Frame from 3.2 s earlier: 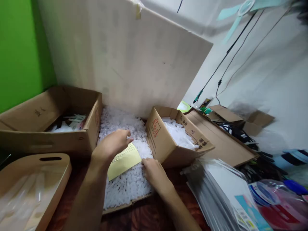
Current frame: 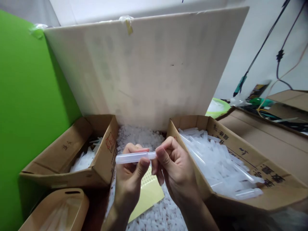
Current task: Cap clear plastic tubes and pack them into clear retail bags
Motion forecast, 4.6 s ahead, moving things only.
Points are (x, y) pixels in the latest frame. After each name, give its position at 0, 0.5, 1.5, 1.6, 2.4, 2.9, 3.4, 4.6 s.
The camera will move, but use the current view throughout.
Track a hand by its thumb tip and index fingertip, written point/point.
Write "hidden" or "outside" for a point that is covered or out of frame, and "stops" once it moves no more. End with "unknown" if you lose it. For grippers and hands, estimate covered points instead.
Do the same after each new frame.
clear plastic tube: (135, 157) (139, 157) (147, 156) (147, 157) (163, 155) (160, 145) (161, 153) (162, 154)
left hand: (145, 156)/(145, 157) (149, 157)/(151, 157) (157, 169)/(154, 149) (152, 159)/(151, 161) (165, 156)/(163, 179) (142, 143)/(148, 150) (149, 156)/(141, 151) (149, 155)/(148, 160)
right hand: (158, 145)/(161, 156) (163, 146)/(166, 158) (160, 141)/(161, 142) (158, 142)/(160, 141) (170, 139)/(165, 149) (159, 138)/(153, 138) (149, 149)/(151, 153) (149, 149)/(154, 155)

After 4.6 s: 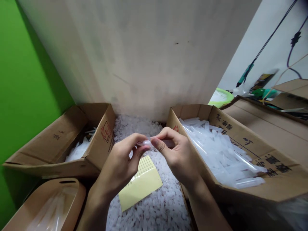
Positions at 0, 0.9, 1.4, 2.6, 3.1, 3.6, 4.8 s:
yellow sticker sheet: (140, 184) (140, 184) (140, 184) (140, 182) (139, 156) (143, 132) (159, 125)
clear plastic tube: (163, 143) (163, 144) (161, 145) (197, 158) (168, 152) hidden hidden
left hand: (148, 144)/(147, 150) (150, 146)/(148, 147) (149, 139)/(144, 155) (134, 186)/(132, 174) (135, 155)/(131, 153) (133, 130)/(129, 130) (142, 138)/(144, 133)
right hand: (149, 139)/(154, 145) (149, 136)/(157, 143) (148, 137)/(152, 143) (190, 148)/(200, 172) (170, 129)/(167, 163) (136, 146)/(135, 141) (144, 139)/(142, 132)

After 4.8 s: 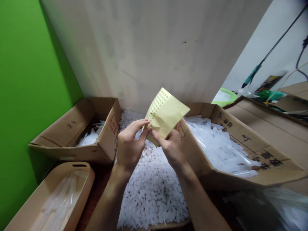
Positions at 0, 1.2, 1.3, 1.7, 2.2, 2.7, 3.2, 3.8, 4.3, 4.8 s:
yellow sticker sheet: (165, 116) (168, 116) (168, 116) (168, 116) (158, 125) (158, 155) stops
clear plastic tube: hidden hidden hidden hidden hidden (164, 139) (162, 140) (160, 140) (129, 164) (83, 199)
left hand: (149, 128)/(151, 123) (152, 128)/(151, 126) (151, 127)/(150, 126) (150, 127)/(150, 128) (146, 126)/(146, 129) (160, 136)/(159, 141) (161, 137)/(159, 141) (152, 134)/(150, 128) (137, 128)/(137, 123) unknown
right hand: (150, 128)/(149, 123) (155, 126)/(158, 118) (155, 126)/(158, 119) (154, 127)/(154, 120) (149, 129)/(164, 133) (154, 134)/(165, 143) (152, 135)/(161, 143) (147, 136)/(159, 144) (155, 135)/(162, 145) (69, 208)/(77, 195)

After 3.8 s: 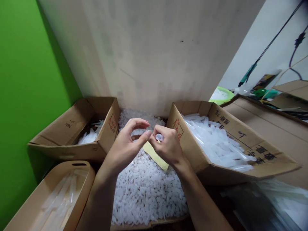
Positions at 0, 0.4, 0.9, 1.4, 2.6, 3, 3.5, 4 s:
clear plastic tube: (159, 137) (129, 161) (84, 195) hidden hidden hidden hidden hidden
left hand: (151, 131)/(149, 126) (136, 125)/(137, 120) unknown
right hand: (147, 134)/(158, 141) (154, 132)/(161, 142) (71, 204)/(78, 192) (198, 128)/(195, 131) (212, 149)/(204, 147) (162, 121)/(156, 123) (155, 121)/(149, 123) (157, 121)/(153, 126)

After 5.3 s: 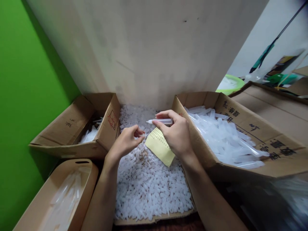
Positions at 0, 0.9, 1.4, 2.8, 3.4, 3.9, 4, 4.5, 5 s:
yellow sticker sheet: (160, 147) (160, 147) (160, 147) (160, 147) (162, 145) (149, 141) (150, 136) (153, 134) (155, 134)
clear plastic tube: (162, 122) (163, 125) (164, 123) (174, 113) (174, 117) hidden hidden hidden hidden
small clear plastic cap: (143, 135) (148, 126) (148, 124) (159, 111) hidden hidden hidden hidden hidden
left hand: (145, 136)/(144, 134) (153, 128)/(148, 125) (153, 126)/(149, 125) (155, 138)/(153, 128) (153, 133)/(155, 130) (141, 118)/(137, 115) (144, 120)/(142, 117) (146, 120)/(145, 121) (149, 121)/(146, 122)
right hand: (153, 119)/(155, 117) (152, 115)/(157, 122) (155, 113)/(160, 122) (164, 111)/(168, 108) (160, 115)/(163, 114) (145, 126)/(143, 122) (147, 121)/(146, 117) (148, 122)/(148, 118) (150, 122)/(149, 117)

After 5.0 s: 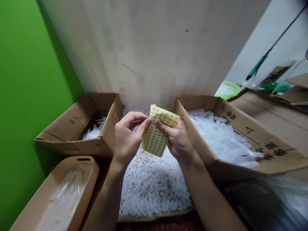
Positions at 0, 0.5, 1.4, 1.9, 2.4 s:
yellow sticker sheet: (159, 131) (156, 133) (157, 133) (151, 151) (151, 151)
left hand: (153, 119)/(150, 120) (149, 118)/(146, 119) (153, 119)/(150, 124) (161, 124)/(159, 129) (165, 128)/(163, 132)
right hand: (154, 119)/(153, 116) (158, 118)/(155, 117) (157, 117)/(154, 117) (152, 123)/(164, 134) (156, 125)/(165, 134)

